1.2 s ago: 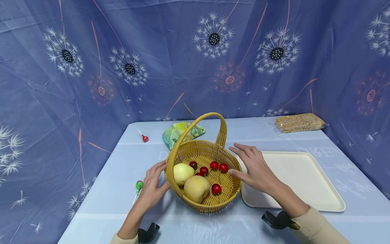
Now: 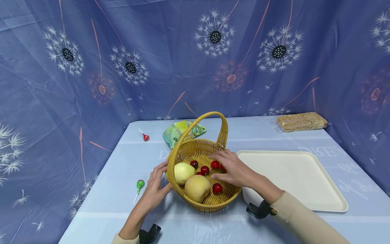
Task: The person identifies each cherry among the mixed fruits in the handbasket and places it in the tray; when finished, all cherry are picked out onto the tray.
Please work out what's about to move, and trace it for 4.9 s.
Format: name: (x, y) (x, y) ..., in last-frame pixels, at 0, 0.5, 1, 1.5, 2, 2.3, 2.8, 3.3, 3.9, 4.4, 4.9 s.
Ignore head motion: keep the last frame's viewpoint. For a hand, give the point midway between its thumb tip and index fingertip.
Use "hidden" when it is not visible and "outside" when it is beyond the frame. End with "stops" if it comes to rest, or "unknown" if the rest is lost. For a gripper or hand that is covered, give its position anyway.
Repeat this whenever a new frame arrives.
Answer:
red cherry: (218, 188) (218, 188) (218, 188) (216, 188) (215, 189) (215, 187) (217, 178) (227, 162) (246, 159) (254, 166) (254, 169)
right hand: (210, 169) (210, 177) (212, 185) (213, 190) (214, 192) (214, 190) (215, 181) (226, 164) (246, 160) (254, 166) (254, 169)

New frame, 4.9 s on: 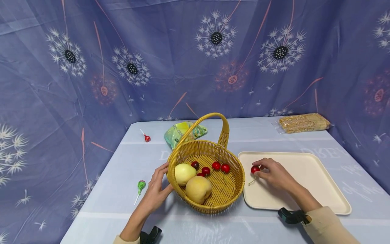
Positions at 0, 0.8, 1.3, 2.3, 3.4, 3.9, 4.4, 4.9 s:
red cherry: (216, 166) (216, 166) (216, 166) (216, 166) (216, 166) (216, 169) (218, 169) (230, 157)
right hand: (255, 171) (254, 172) (252, 164) (221, 160) (213, 169) (213, 174) (215, 173) (229, 161)

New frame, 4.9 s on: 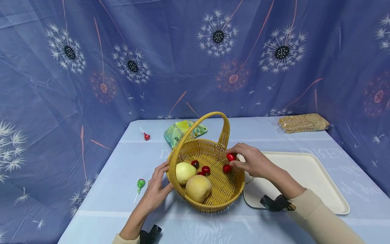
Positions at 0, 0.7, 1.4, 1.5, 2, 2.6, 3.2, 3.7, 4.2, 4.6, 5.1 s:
red cherry: (231, 157) (263, 163) (265, 173) stops
red cherry: (227, 169) (227, 169) (227, 169) (227, 169) (227, 169) (227, 169) (227, 169) (227, 169) (225, 170) (222, 171) (220, 175)
right hand: (229, 161) (262, 166) (265, 174) (265, 174) (264, 174) (260, 165) (235, 162) (220, 168) (220, 171) (219, 173) (219, 178)

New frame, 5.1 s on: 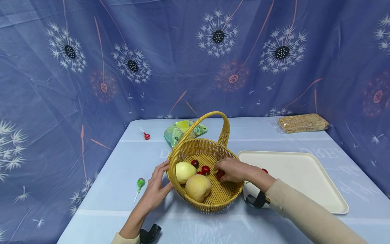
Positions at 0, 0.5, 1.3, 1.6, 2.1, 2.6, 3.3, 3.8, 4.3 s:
red cherry: (220, 175) (218, 180) (229, 167) (230, 174) (214, 178) (214, 178) (214, 178) (215, 169) (232, 158)
right hand: (218, 177) (218, 182) (227, 171) (242, 167) (225, 171) (212, 177) (212, 182) (212, 173) (230, 162)

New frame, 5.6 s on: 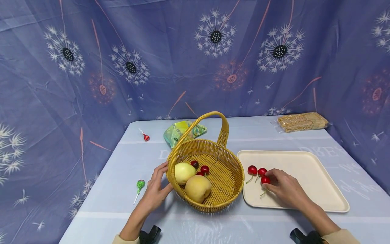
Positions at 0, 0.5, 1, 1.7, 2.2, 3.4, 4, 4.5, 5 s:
dark red cherry: (205, 170) (205, 170) (205, 170) (205, 170) (205, 170) hidden (204, 166) (204, 156) (211, 147)
right hand: (266, 183) (266, 182) (259, 169) (225, 158) (208, 156) (199, 167) (201, 172) (201, 158) (209, 150)

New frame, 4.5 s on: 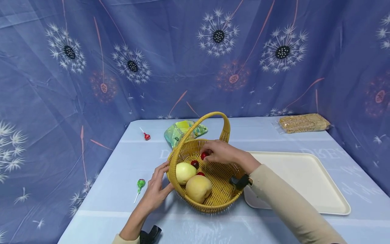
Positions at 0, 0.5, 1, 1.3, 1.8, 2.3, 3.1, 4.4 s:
dark red cherry: (205, 156) (213, 147) (233, 150) (243, 155) (256, 166) (256, 174) (254, 177) (254, 179)
right hand: (202, 158) (211, 150) (232, 151) (244, 158) (258, 169) (256, 177) (256, 175) (210, 154)

